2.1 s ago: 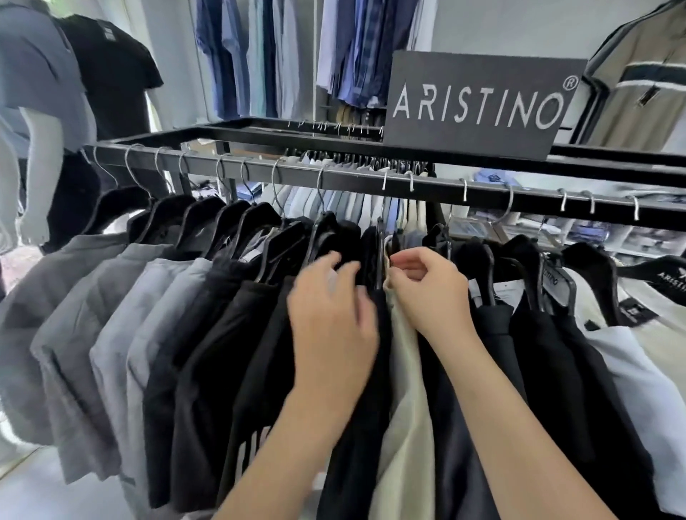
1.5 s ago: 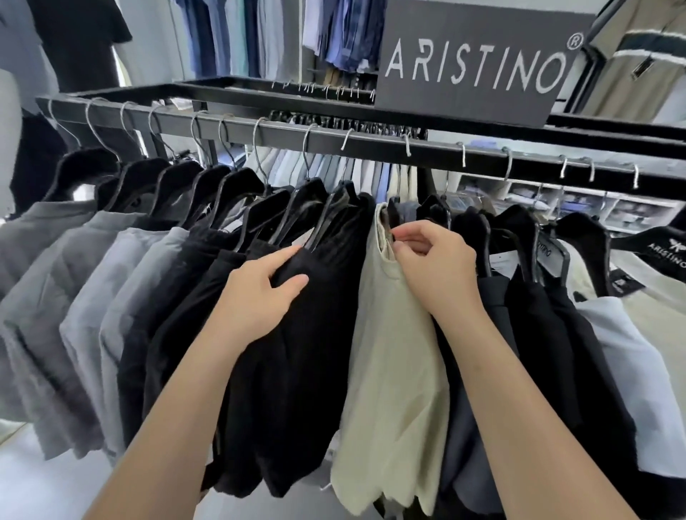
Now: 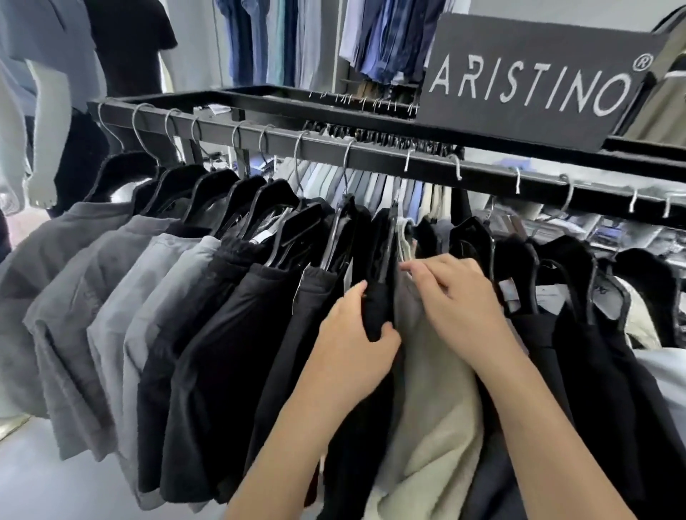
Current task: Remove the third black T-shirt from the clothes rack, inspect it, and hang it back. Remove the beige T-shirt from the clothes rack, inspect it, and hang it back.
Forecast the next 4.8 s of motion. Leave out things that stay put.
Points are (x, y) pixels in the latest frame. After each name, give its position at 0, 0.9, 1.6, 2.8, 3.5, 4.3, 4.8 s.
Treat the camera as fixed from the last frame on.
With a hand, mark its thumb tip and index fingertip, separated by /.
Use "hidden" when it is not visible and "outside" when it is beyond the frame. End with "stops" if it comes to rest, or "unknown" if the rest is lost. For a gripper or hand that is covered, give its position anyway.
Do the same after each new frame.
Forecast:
black T-shirt with black hang tag: (359, 429) (348, 414) outside outside outside (296, 515) (343, 378)
beige T-shirt with black lettering: (429, 413) (417, 416) (398, 452) stops
left hand: (392, 322)/(377, 284) (351, 327)/(353, 328) outside outside outside (279, 391)/(334, 305) (360, 270)/(370, 231)
right hand: (420, 261)/(399, 267) (427, 264)/(421, 293) (315, 384)/(291, 350) unknown

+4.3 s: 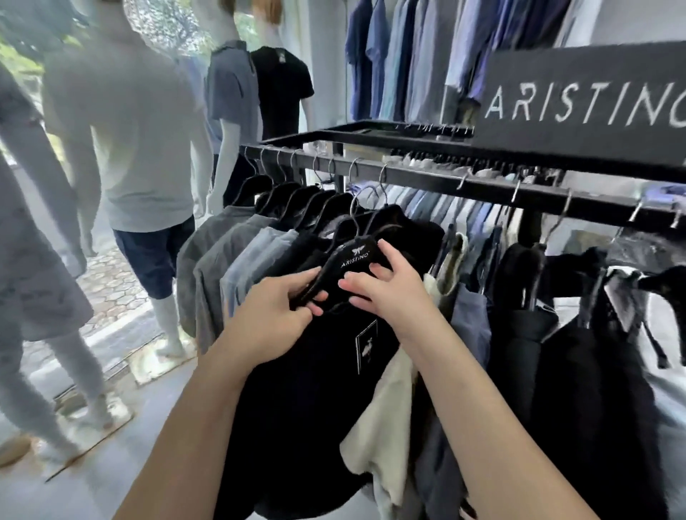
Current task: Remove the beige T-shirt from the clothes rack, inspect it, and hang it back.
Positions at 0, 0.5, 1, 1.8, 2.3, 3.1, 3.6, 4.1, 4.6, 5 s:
black T-shirt with black hang tag: (305, 407) (364, 341) (388, 339) (348, 304) stops
beige T-shirt with black lettering: (386, 418) (386, 418) (386, 418) (383, 355) (400, 357) (359, 454) outside outside outside outside
dark gray T-shirt: (461, 354) (461, 354) (468, 400) (472, 400) (477, 409) outside stops
left hand: (298, 313)/(338, 267) (382, 258)/(398, 231) (375, 269)/(384, 235) (397, 294)/(407, 267) (425, 279)/(431, 262) (337, 427)/(344, 388) outside outside outside outside
right hand: (341, 281)/(377, 238) (387, 231)/(404, 207) (455, 265)/(442, 253) (487, 279)/(492, 249) (468, 284)/(482, 254) (412, 346)/(401, 296) (271, 472)/(279, 461) outside outside (233, 518)/(237, 510)

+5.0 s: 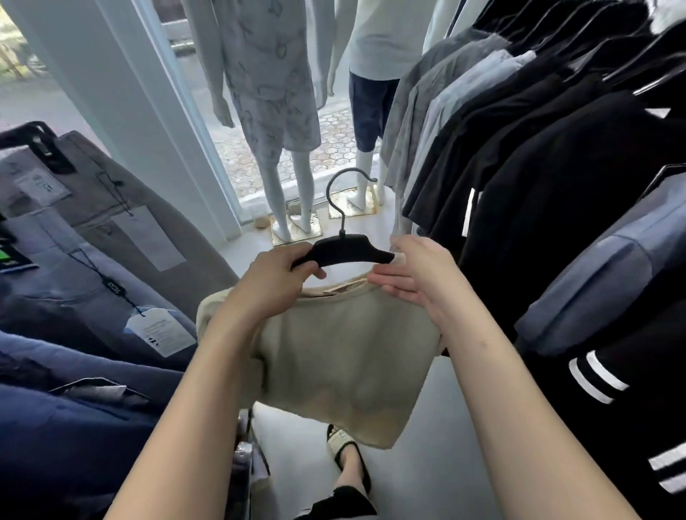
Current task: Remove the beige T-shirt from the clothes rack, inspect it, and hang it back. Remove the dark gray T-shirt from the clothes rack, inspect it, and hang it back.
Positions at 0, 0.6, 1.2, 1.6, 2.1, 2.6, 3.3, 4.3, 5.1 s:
beige T-shirt with black lettering: (338, 354) (435, 285) (538, 203) (577, 195) (559, 224) (564, 163) stops
dark gray T-shirt: (606, 268) (606, 268) (606, 268) (606, 268) (677, 124) (641, 154) (654, 118) (497, 280) (355, 328)
black T-shirt with white piping and striped cuffs: (611, 386) (611, 386) (611, 386) (611, 386) (611, 386) outside outside (665, 371) (647, 345)
left hand: (312, 261)/(324, 271) (451, 167)/(465, 170) (648, 81)/outside outside outside outside outside (488, 234)/(563, 192) (295, 243)/(284, 231)
right hand: (389, 238)/(391, 242) (524, 135)/(528, 136) outside outside outside outside outside outside (378, 217)/(396, 223)

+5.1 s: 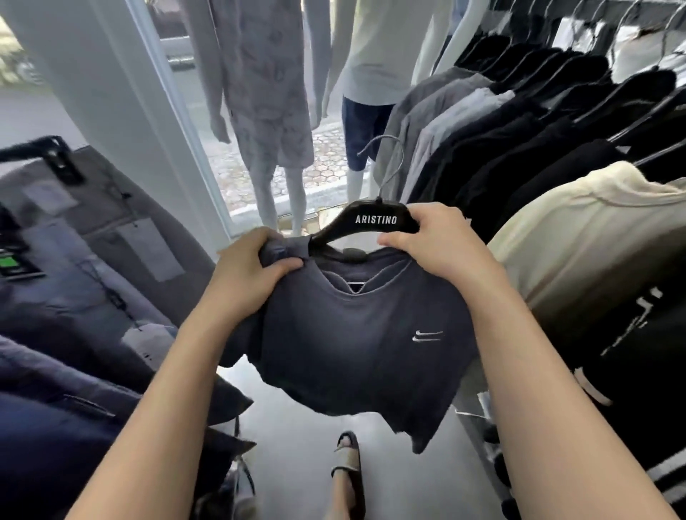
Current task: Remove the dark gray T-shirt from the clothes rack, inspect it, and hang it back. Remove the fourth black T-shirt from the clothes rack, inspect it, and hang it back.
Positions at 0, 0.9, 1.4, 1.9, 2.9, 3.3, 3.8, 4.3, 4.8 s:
dark gray T-shirt: (354, 338) (333, 365) (333, 357) (336, 332) (505, 285) (551, 239) (585, 253) outside (601, 224)
black T-shirt with white piping and striped cuffs: (632, 354) (632, 354) (632, 354) (632, 354) (632, 354) (632, 354) (632, 354) (632, 354) (614, 311)
left hand: (300, 257)/(289, 245) (359, 299)/(346, 272) (255, 300)/(265, 289) (283, 258)/(304, 233) (568, 195)/(595, 154) (663, 169)/outside outside outside outside
right hand: (378, 235)/(394, 240) (325, 228)/(331, 239) (349, 224)/(338, 241) (378, 207)/(349, 241) outside/(652, 151) outside outside outside outside

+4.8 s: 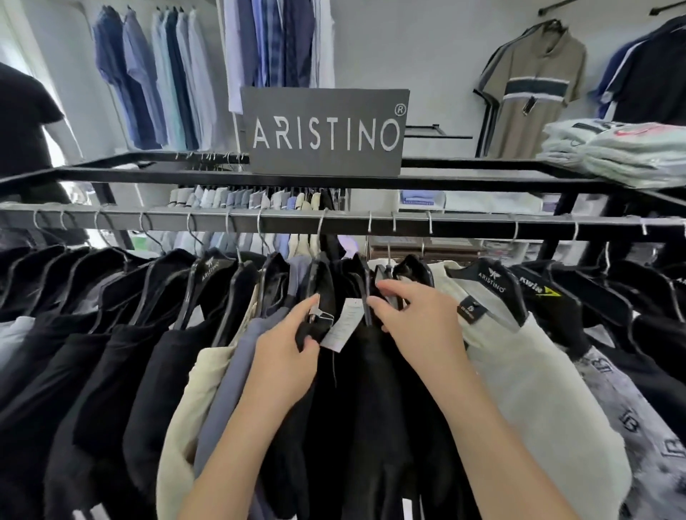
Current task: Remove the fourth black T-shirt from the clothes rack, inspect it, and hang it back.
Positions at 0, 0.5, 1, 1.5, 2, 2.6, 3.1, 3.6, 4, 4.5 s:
black T-shirt with small white chest logo: (375, 418) (375, 418) (349, 434) (364, 415) (366, 432) outside outside outside outside hidden
black T-shirt with RELOAD print: (434, 440) (423, 423) (433, 448) (440, 460) (419, 469) (447, 429) (422, 436) stops
black T-shirt with white piping and striped cuffs: (300, 429) (326, 474) (299, 380) stops
left hand: (307, 337)/(318, 292) (357, 316)/(341, 286) (340, 337)/(333, 297) (347, 333)/(349, 312) (351, 345)/(348, 323) outside outside unknown
right hand: (368, 298)/(373, 283) (402, 295)/(397, 284) (433, 307)/(443, 315) (431, 301)/(429, 296) (409, 353)/(414, 328) (393, 375)/(385, 343) outside outside outside unknown

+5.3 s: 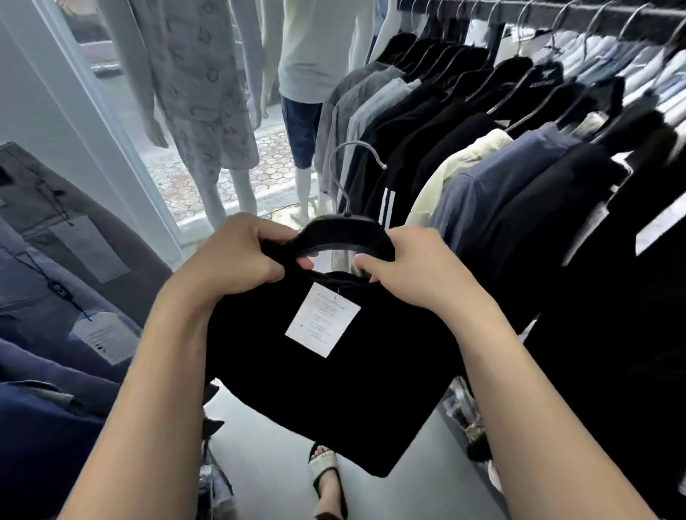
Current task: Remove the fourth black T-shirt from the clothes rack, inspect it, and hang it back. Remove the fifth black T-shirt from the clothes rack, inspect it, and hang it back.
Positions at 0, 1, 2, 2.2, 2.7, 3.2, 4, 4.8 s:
black T-shirt with small white chest logo: (338, 359) (613, 252) (593, 227) (641, 148) stops
black T-shirt with RELOAD print: (622, 343) (622, 343) (622, 343) (592, 338) (557, 304) (566, 300) (422, 331) (316, 328)
left hand: (279, 273)/(315, 255) (660, 175)/outside (636, 175)/(663, 108) outside (679, 215)/outside outside (445, 258)/(474, 247) (248, 247)/(248, 226)
right hand: (355, 255)/(370, 270) (677, 104)/outside outside outside outside outside (520, 246)/(535, 213) (327, 250)/(339, 237)

